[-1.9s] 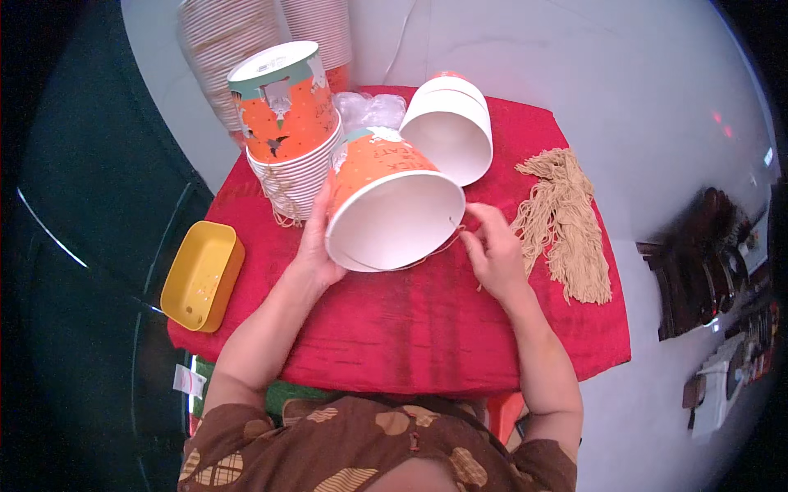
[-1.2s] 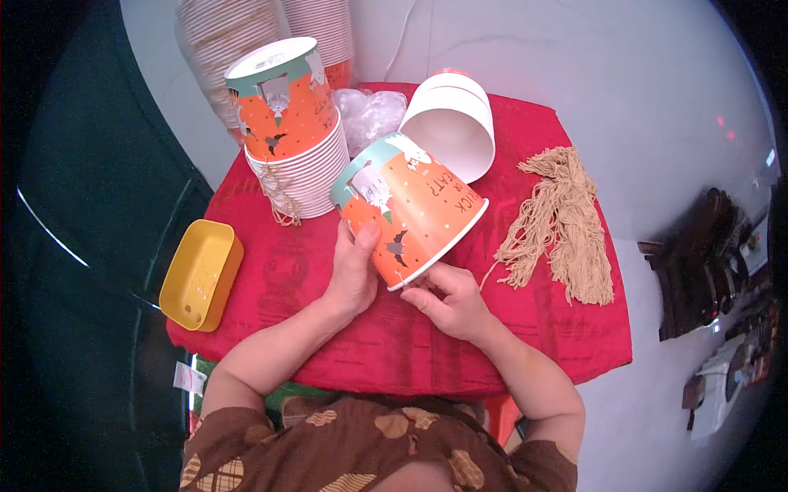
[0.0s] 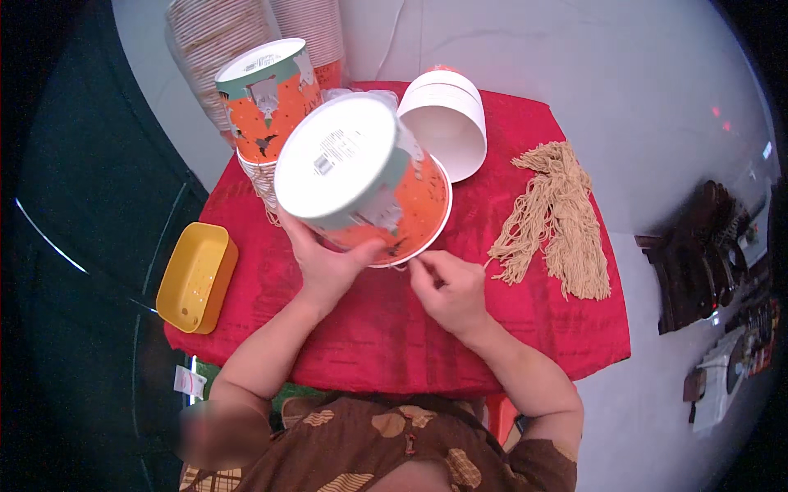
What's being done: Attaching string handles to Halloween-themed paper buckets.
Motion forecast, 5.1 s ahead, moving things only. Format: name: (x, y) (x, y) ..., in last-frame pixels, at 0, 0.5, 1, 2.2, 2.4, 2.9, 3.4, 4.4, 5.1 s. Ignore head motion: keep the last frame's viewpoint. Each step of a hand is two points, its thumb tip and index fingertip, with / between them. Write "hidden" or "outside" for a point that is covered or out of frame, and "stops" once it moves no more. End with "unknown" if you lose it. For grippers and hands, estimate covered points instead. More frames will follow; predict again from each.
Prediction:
orange Halloween paper bucket: (366, 182) (392, 205) (401, 222) (170, 94) (194, 70) (233, 43) (258, 64) (266, 81) (270, 85)
left hand: (383, 242)/(291, 184) (338, 218)/(348, 182) (359, 221)/(352, 188) (140, 104)/(134, 104) (166, 74)/(156, 71) (212, 41)/(190, 33) (243, 66)/(208, 36) (260, 85)/(223, 48) (263, 92)/(227, 55)
right hand: (414, 262)/(417, 260) (469, 228)/(473, 203) (461, 229)/(459, 213) (448, 240)/(443, 235) (450, 241)/(443, 237) stops

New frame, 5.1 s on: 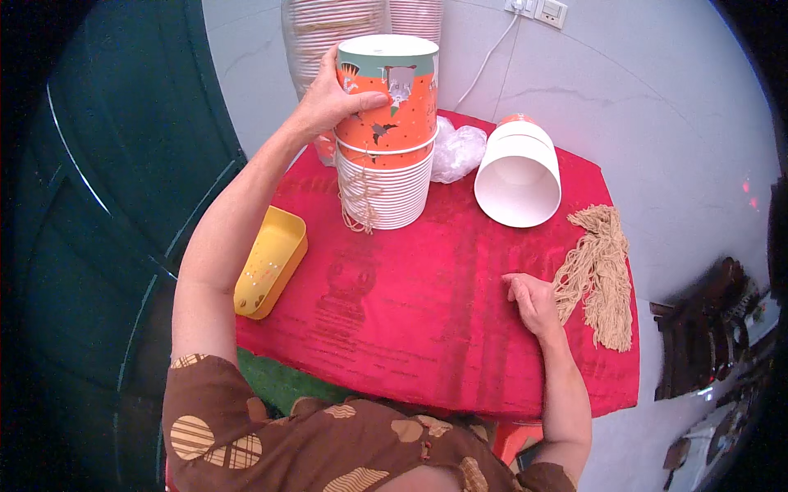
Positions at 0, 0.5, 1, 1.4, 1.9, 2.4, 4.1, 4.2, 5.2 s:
orange Halloween paper bucket: (387, 95) (386, 95) (387, 97) (388, 97) (389, 101) (389, 106) (414, 111) stops
left hand: (385, 100)/(344, 50) (384, 100)/(345, 50) (385, 103)/(348, 52) (385, 104)/(348, 53) (383, 106)/(351, 56) (384, 117)/(353, 64) (459, 64)/(462, 50) (471, 86)/(475, 73) (508, 153)/(513, 151)
right hand: (514, 280)/(507, 280) (514, 280)/(507, 279) (514, 280)/(507, 280) (516, 279)/(506, 279) (515, 280)/(507, 280) (516, 279)/(507, 280) (497, 285)/(493, 283) (497, 285)/(493, 284) (489, 285)/(493, 293)

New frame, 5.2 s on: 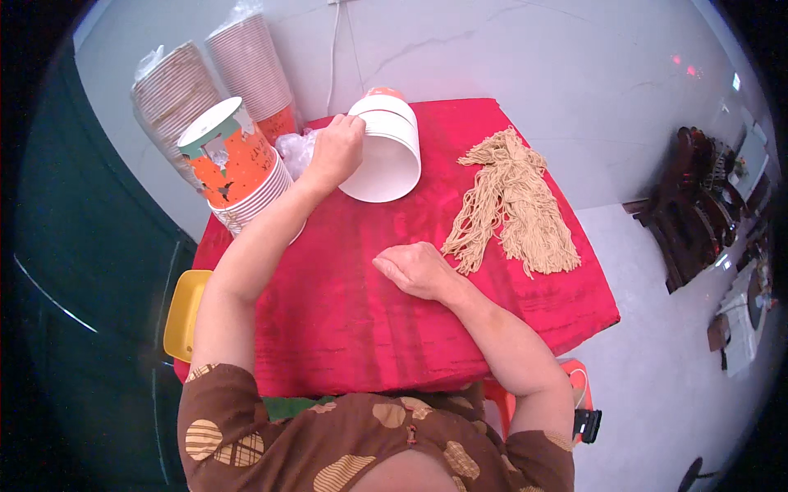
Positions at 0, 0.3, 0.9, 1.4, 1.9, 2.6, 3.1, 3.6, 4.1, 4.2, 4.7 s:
orange Halloween paper bucket: (380, 167) (382, 165) (376, 167) (375, 177) (371, 187) (357, 208) (366, 238) (335, 234) (330, 229) stops
left hand: (354, 134)/(357, 130) (353, 140)/(361, 131) (340, 152)/(351, 133) (336, 159)/(339, 150) (311, 183)/(311, 187) (304, 243)/(309, 250) (287, 266)/(267, 223) (325, 271)/(300, 261) (305, 293)/(288, 264) (318, 308)/(309, 285) (381, 324)/(375, 318)

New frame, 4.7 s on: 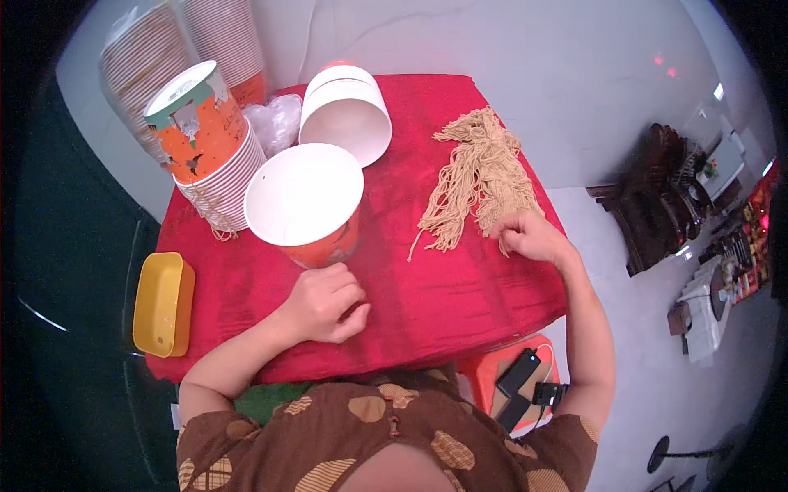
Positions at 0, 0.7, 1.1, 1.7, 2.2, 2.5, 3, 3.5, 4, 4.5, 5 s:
left hand: (363, 304)/(357, 297) (442, 216)/(438, 206) (446, 256)/(442, 252) (449, 224)/(456, 210) (433, 203)/(435, 200) (424, 215)/(427, 215) (394, 296)/(404, 301) (368, 306)/(378, 304) stops
right hand: (507, 240)/(493, 241) (474, 213)/(473, 205) (505, 235)/(498, 232) (495, 228)/(499, 226) (495, 223)/(493, 219) (524, 227)/(518, 224) (515, 222)/(511, 219) (484, 234)/(482, 229) (467, 245)/(458, 244) (450, 240)/(451, 235) (443, 240)/(446, 238)

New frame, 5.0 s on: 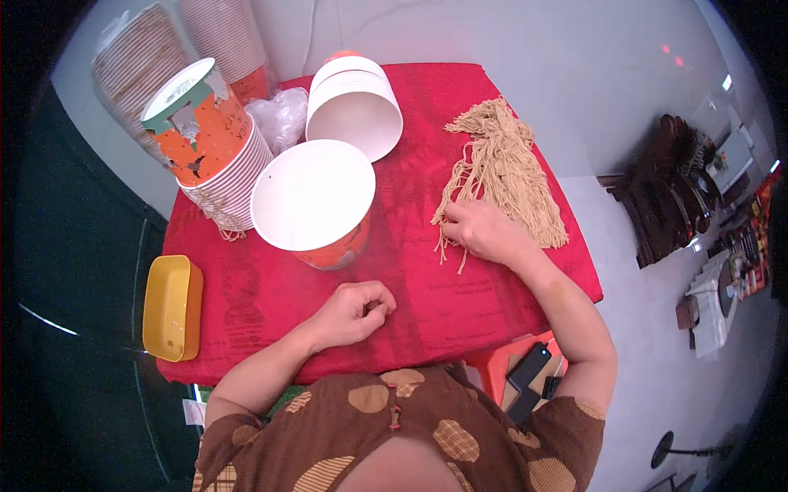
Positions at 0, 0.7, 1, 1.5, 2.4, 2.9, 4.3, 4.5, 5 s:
single tan string: (445, 228) (437, 241) (407, 284) (378, 303) (380, 225) (376, 223) (368, 237) (361, 224) (372, 226)
left hand: (383, 309)/(389, 306) (377, 295)/(383, 295) (381, 285)/(377, 292) (361, 295)/(357, 305) (281, 218)/(276, 222) (288, 216)/(283, 221) (355, 250)/(350, 251) (348, 236)/(343, 237) (360, 246)/(356, 247)
right hand: (455, 236)/(458, 234) (414, 281)/(419, 279) (408, 290)/(415, 288) (386, 306)/(395, 304) (391, 228)/(399, 234) (386, 227)/(395, 231) (367, 228)/(379, 256) (362, 214)/(366, 239) (373, 209)/(383, 216)

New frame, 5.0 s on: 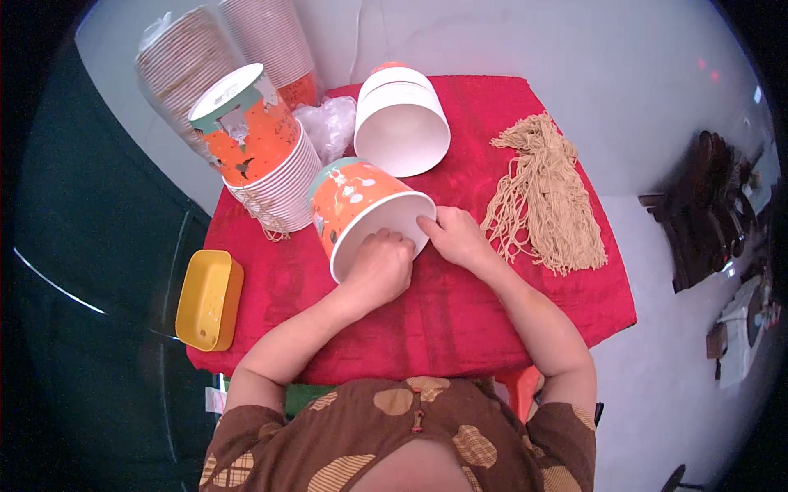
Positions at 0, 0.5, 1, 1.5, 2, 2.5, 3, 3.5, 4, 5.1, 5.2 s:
orange Halloween paper bucket: (368, 218) (374, 209) (375, 208) (378, 206) (381, 204) (382, 202) (382, 199) (380, 200) (378, 201) stops
single tan string: (416, 236) (424, 238) (432, 247) (410, 286) (427, 325) stops
left hand: (403, 256)/(399, 256) (413, 246)/(408, 248) (418, 256)/(413, 247) (421, 250)/(415, 245) (415, 248)/(412, 246) (410, 240)/(407, 239) (412, 239)/(408, 237) (410, 239)/(405, 238) (413, 244)/(410, 241) stops
right hand: (418, 219)/(428, 228) (421, 222)/(438, 233) (437, 245)/(449, 246) (414, 309)/(426, 301) (433, 233)/(428, 223) (432, 235)/(424, 221) (431, 234)/(423, 221) (430, 234)/(423, 223) (425, 237)/(419, 226) (425, 244)/(423, 240) (421, 251)/(421, 246)

